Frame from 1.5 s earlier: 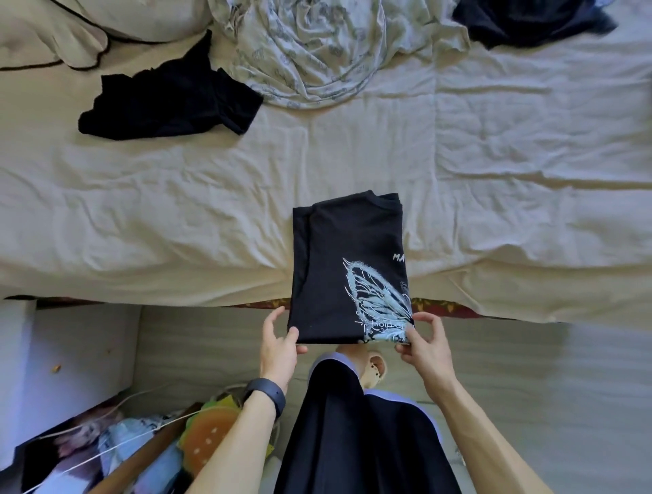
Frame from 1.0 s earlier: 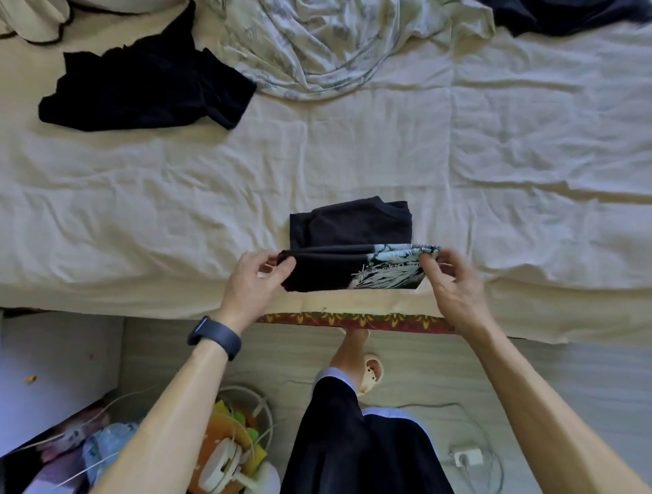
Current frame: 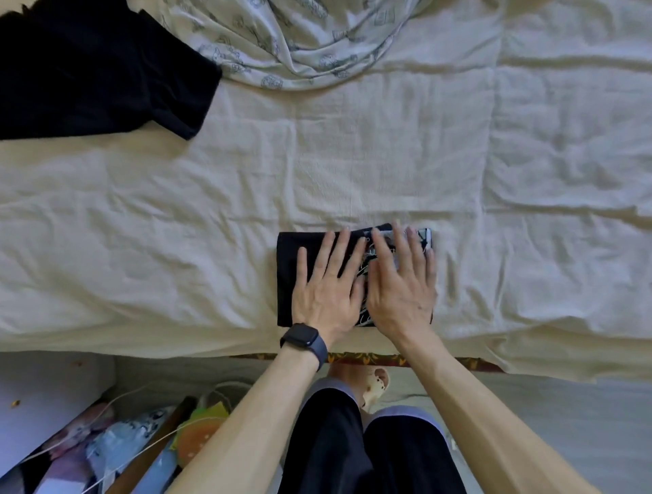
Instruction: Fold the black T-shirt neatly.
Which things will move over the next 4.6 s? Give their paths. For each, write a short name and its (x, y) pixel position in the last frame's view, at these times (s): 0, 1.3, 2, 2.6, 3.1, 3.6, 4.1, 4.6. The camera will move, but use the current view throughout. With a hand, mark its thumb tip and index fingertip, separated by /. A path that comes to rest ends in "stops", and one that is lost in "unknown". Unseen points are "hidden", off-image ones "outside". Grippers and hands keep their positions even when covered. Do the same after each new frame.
black T-shirt with butterfly print: (354, 278) (355, 282) hidden outside outside outside outside outside
left hand: (357, 276)/(354, 238) (301, 287)/(291, 269) unknown
right hand: (372, 263)/(379, 232) (417, 284)/(421, 267) unknown

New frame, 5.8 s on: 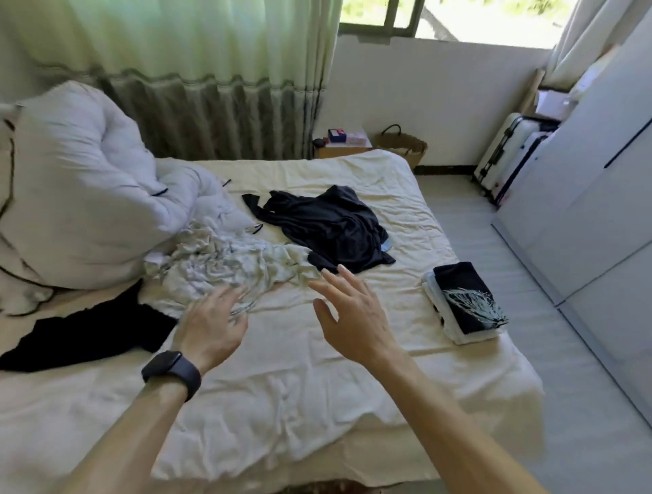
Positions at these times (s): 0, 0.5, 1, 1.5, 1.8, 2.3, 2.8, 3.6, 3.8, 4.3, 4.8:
black T-shirt with MDLILA lettering: (90, 334) (90, 334) (90, 334) (90, 334) (98, 331) (72, 335) (128, 382) (116, 287) (130, 289) (134, 270) (162, 270)
left hand: (237, 316)/(236, 291) outside outside outside outside outside (77, 379)/(69, 380) (80, 224)/(79, 237) (49, 221)/(41, 245) (45, 201)/(38, 132) (32, 165)/(19, 149)
right hand: (310, 302)/(303, 284) (41, 363)/(17, 340) outside (12, 376)/(30, 354) (36, 370)/(55, 346) (49, 346)/(54, 350) (112, 314)/(97, 317) (115, 307)/(120, 306) (133, 234)/(130, 244) (13, 76)/(7, 81) (165, 105)/(147, 109)

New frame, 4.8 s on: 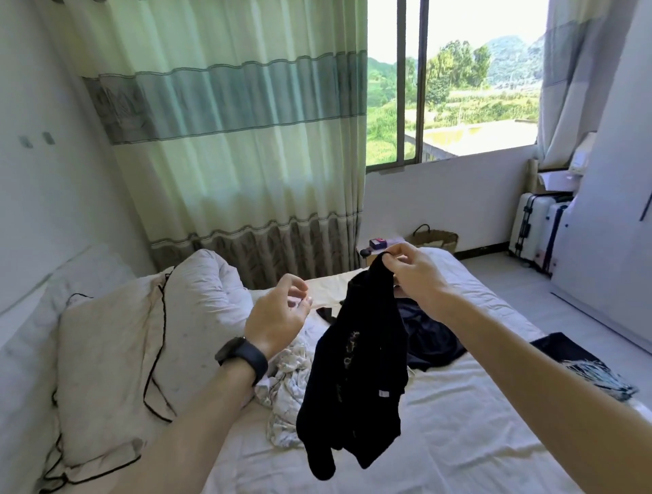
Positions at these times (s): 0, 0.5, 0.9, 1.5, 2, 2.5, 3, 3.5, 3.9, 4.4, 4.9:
black T-shirt with MDLILA lettering: (359, 367) (403, 402) (407, 403) (327, 392) (293, 430) outside outside outside outside outside outside
left hand: (318, 302)/(311, 294) (393, 351)/(397, 358) (394, 284)/(401, 284) (301, 306)/(298, 312) (199, 401)/(198, 400) outside outside outside (301, 456)/(293, 469) (310, 445)/(303, 455) (333, 433)/(325, 431)
right hand: (382, 256)/(377, 260) (389, 269)/(386, 274) (414, 353)/(424, 334) (418, 381)/(399, 379) (379, 338)/(365, 342) (410, 446)/(406, 449) (529, 491)/(522, 484) outside (442, 418)/(444, 419) (398, 422)/(401, 423) (381, 417)/(386, 414)

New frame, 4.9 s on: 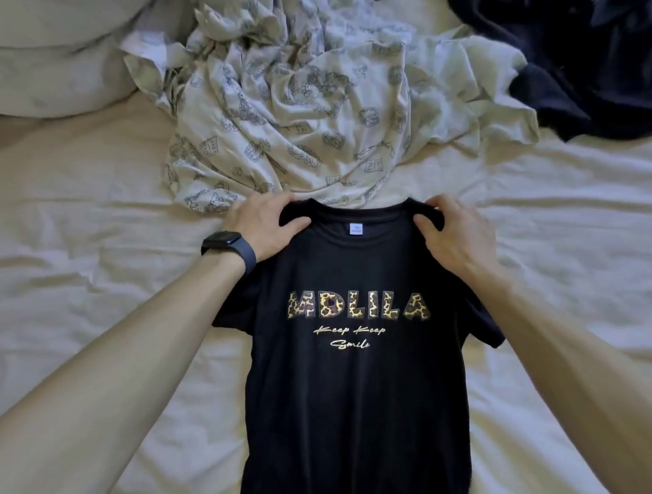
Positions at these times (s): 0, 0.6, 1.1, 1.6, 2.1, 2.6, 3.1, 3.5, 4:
black T-shirt with MDLILA lettering: (357, 346) (352, 352) (364, 349) (368, 367) (363, 384) (364, 412) (364, 412) (343, 414) (291, 389)
left hand: (303, 215)/(290, 203) (402, 362)/(403, 313) (301, 449)/(267, 423) outside outside (347, 480)/(335, 425) (313, 479)/(302, 426) (232, 324)/(221, 329) (201, 328)/(194, 344)
right hand: (420, 214)/(429, 207) (534, 280)/(535, 286) (476, 439)/(491, 436) outside outside outside/(384, 450) (394, 477)/(412, 418) (254, 319)/(265, 262) (183, 285)/(180, 281)

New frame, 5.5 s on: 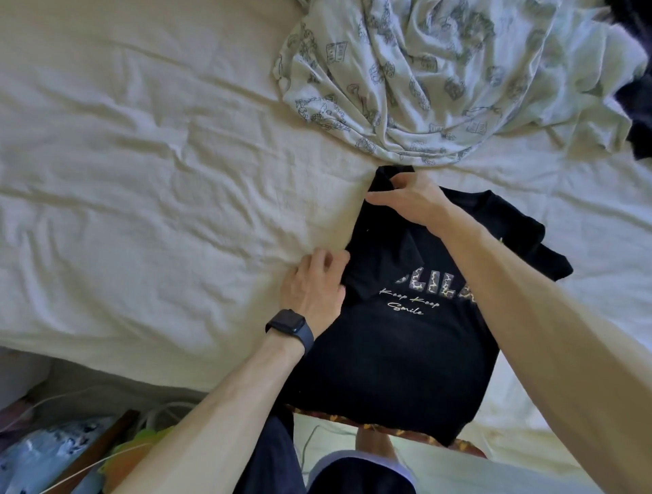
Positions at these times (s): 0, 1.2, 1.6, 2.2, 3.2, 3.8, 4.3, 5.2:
black T-shirt with MDLILA lettering: (407, 311) (421, 303) (418, 308) (438, 320) (477, 329) (417, 312) (410, 311) (400, 307)
left hand: (333, 286)/(339, 261) (358, 203)/(343, 183) (333, 278)/(347, 242) (532, 258)/(548, 225) (583, 263)/(584, 264) (457, 246)/(470, 232) (507, 243)/(504, 230) (496, 272)/(519, 249)
right hand: (367, 195)/(384, 201) (378, 249)/(401, 239) (377, 298)/(408, 264) (528, 308)/(526, 306) (561, 311)/(566, 319) (482, 339)/(476, 335) (499, 313)/(484, 318) (499, 297)/(516, 279)

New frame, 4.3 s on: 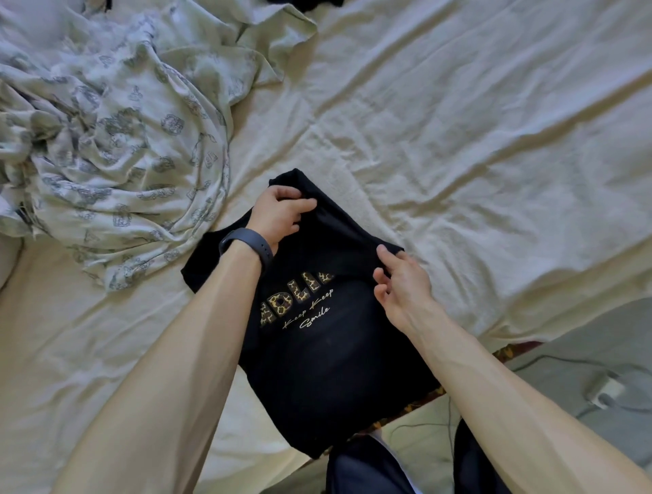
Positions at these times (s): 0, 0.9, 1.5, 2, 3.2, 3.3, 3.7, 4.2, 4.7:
black T-shirt with MDLILA lettering: (321, 314) (322, 311) (322, 311) (325, 316) (318, 353) (313, 326) (316, 296) (312, 291) (304, 298)
left hand: (315, 201)/(301, 196) (340, 223)/(337, 186) (281, 391)/(251, 374) (309, 447)/(313, 448) (209, 414)/(215, 411) (198, 365)/(205, 361) (199, 301)/(206, 306) (198, 298)/(203, 305) (248, 376)/(256, 389)
right hand: (374, 250)/(389, 252) (354, 243)/(355, 212) (444, 349)/(465, 323) (457, 372)/(462, 372) (407, 290)/(411, 298) (389, 245)/(394, 258) (368, 191)/(373, 198) (349, 183)/(360, 188) (398, 296)/(416, 295)

